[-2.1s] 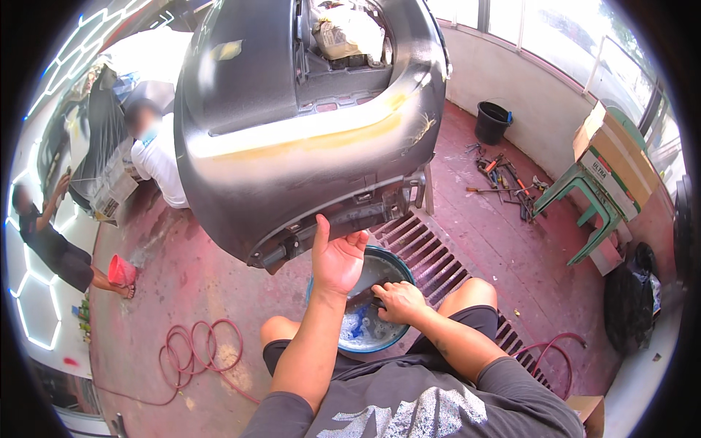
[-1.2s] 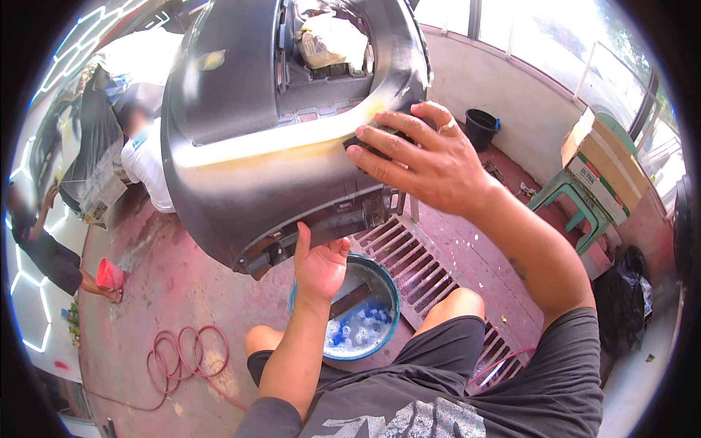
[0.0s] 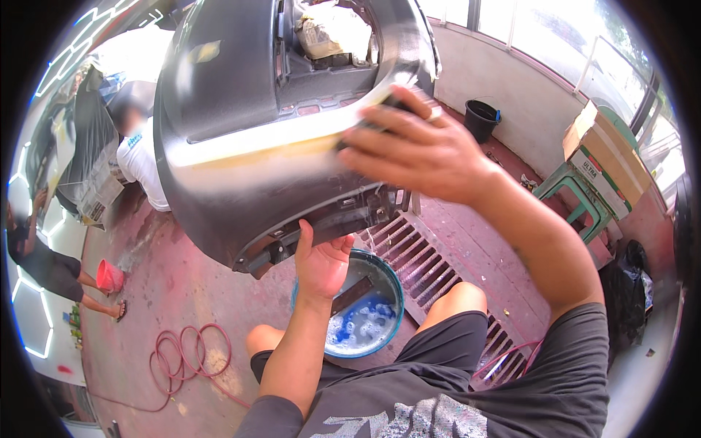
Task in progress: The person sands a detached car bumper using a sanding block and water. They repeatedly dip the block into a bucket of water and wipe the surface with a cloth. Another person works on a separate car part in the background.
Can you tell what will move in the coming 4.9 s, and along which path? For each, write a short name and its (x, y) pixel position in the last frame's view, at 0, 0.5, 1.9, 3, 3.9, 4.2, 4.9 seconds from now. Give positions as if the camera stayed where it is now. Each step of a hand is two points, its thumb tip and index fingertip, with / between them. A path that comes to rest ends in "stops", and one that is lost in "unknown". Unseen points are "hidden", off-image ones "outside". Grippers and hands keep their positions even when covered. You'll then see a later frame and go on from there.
large black sanding block: (378, 123) (441, 107) (355, 136) (307, 135) (287, 148) (421, 193) (359, 305)
left hand: (297, 221)/(321, 204) (296, 222)/(320, 204) (305, 220)/(327, 206) (302, 221)/(324, 208) (306, 216)/(331, 204) (292, 217)/(313, 207) (346, 183)/(329, 120)
right hand: (385, 163)/(348, 151) (431, 148)/(403, 137) (356, 176)/(323, 167) (315, 166)/(280, 147) (284, 187)/(250, 170) (426, 206)/(427, 184) (366, 313)/(354, 293)

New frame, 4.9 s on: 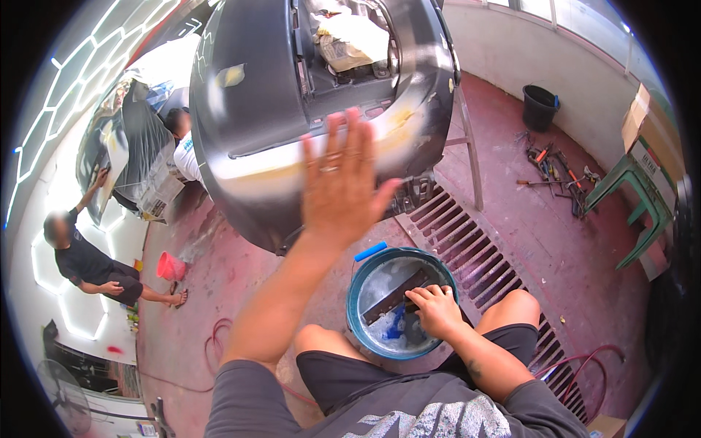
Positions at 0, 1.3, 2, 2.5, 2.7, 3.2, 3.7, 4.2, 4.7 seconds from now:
large black sanding block: (413, 306) (415, 311) (412, 313) (411, 313) (413, 312) (412, 311) (393, 271) (231, 193) (245, 193)
left hand: (395, 185)/(368, 121) (389, 202)/(382, 148) (398, 173)/(399, 117) (407, 165)/(421, 115) (401, 171)/(409, 123) (366, 257)/(358, 253) (285, 252)/(305, 231) (302, 259)/(318, 247) (306, 261)/(323, 249)
right hand: (419, 314)/(409, 293) (417, 321)/(418, 304) (416, 322)/(413, 305) (415, 323)/(413, 303) (416, 322)/(414, 303) (417, 321)/(411, 300) (407, 281)/(400, 250) (270, 195)/(237, 183) (303, 185)/(266, 169)

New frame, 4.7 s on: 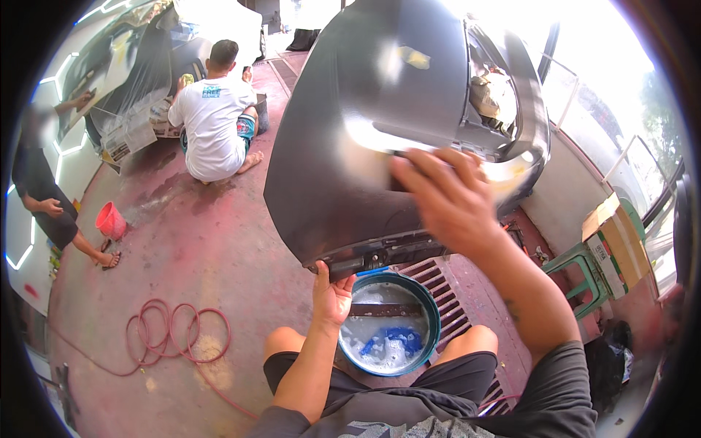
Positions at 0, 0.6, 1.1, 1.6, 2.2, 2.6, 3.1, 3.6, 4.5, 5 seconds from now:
large black sanding block: (416, 173) (455, 179) (412, 173) (378, 157) (417, 302) (421, 324) (449, 324) (480, 322) stops
left hand: (316, 262)/(332, 255) (323, 261)/(340, 253) (327, 262)/(344, 253) (325, 263)/(340, 254) (335, 266)/(344, 270) (416, 200)/(405, 156) (475, 192)/(477, 160) (406, 229)/(408, 211) (363, 311)/(359, 309) (382, 278)/(370, 276)
right hand: (419, 190)/(402, 159) (462, 192)/(449, 169) (419, 189)/(401, 161) (395, 181)/(365, 143) (401, 331)/(404, 301) (386, 348)/(387, 323) (385, 323)/(386, 311) (386, 321)/(389, 316) (380, 342)/(376, 337) (382, 343)/(382, 336)

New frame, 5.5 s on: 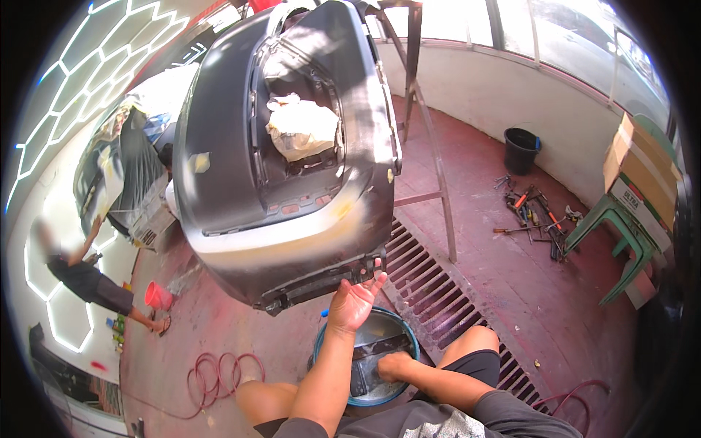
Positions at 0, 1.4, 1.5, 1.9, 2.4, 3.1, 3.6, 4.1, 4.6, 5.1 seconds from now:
small black sandpaper block: hidden (401, 204) (401, 216) (393, 190) (398, 218) (397, 199) (401, 215) (398, 182) (401, 218) (396, 141)
left hand: (340, 283)/(356, 258) (348, 278)/(369, 264) stops
right hand: (382, 374)/(386, 372) (381, 228)/(396, 169) (381, 239)/(394, 181) (374, 214)/(390, 158) (382, 232)/(393, 179) (384, 218)/(390, 168) (385, 233)/(394, 181) (378, 205)/(393, 148) (380, 235)/(392, 185) (379, 161)/(392, 118)

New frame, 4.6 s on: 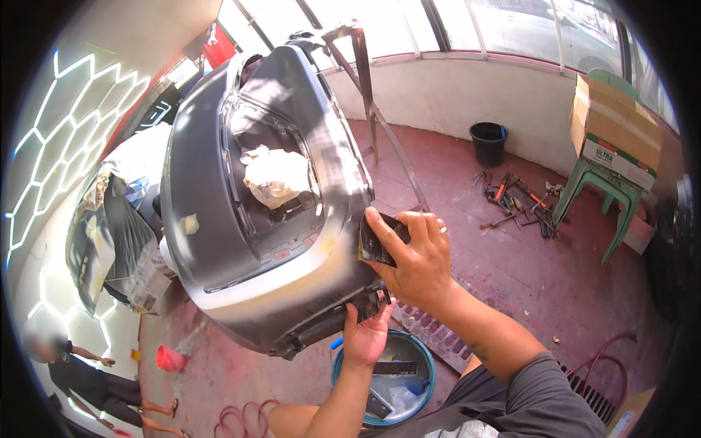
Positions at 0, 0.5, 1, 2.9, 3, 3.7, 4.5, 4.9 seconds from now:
small black sandpaper block: (382, 239) (362, 169) (370, 195) (375, 190) (370, 180) (418, 214) (429, 335) (401, 366)
left hand: (344, 304)/(361, 289) (346, 303)/(363, 287) (343, 304)/(360, 288) (348, 305)/(366, 289) (348, 305)/(366, 288) (346, 304)/(364, 289) (357, 293)/(371, 279) (392, 333)/(392, 339)
right hand: (367, 258)/(367, 210) (351, 192)/(354, 149) (355, 209)/(359, 172) (358, 201)/(352, 156) (355, 195)/(350, 151) (404, 228)/(401, 162) (419, 343)/(419, 326) (399, 379)/(402, 360)

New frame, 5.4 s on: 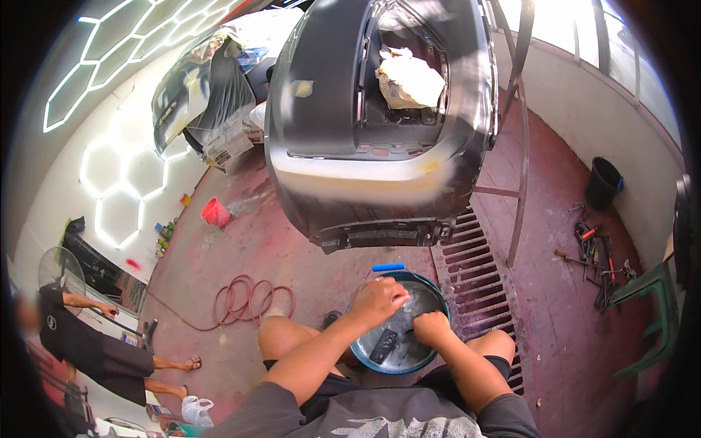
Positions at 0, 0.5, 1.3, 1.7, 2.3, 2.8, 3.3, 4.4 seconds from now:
small black sandpaper block: hidden hidden hidden (418, 300) (471, 186) (502, 176) (492, 171) hidden
left hand: (406, 300)/(402, 296) (459, 219)/(440, 154) (348, 266)/(345, 266) (360, 249)/(375, 234) (362, 252)/(376, 245) (365, 254)/(378, 243) (362, 255)/(374, 244) (306, 222)/(333, 220)
right hand: (416, 332)/(422, 330) (410, 337)/(421, 331) (408, 334)/(414, 327) (418, 316)/(413, 295) (478, 207)/(444, 165) (507, 193)/(463, 155) (503, 184)/(463, 159) (402, 332)/(421, 324)

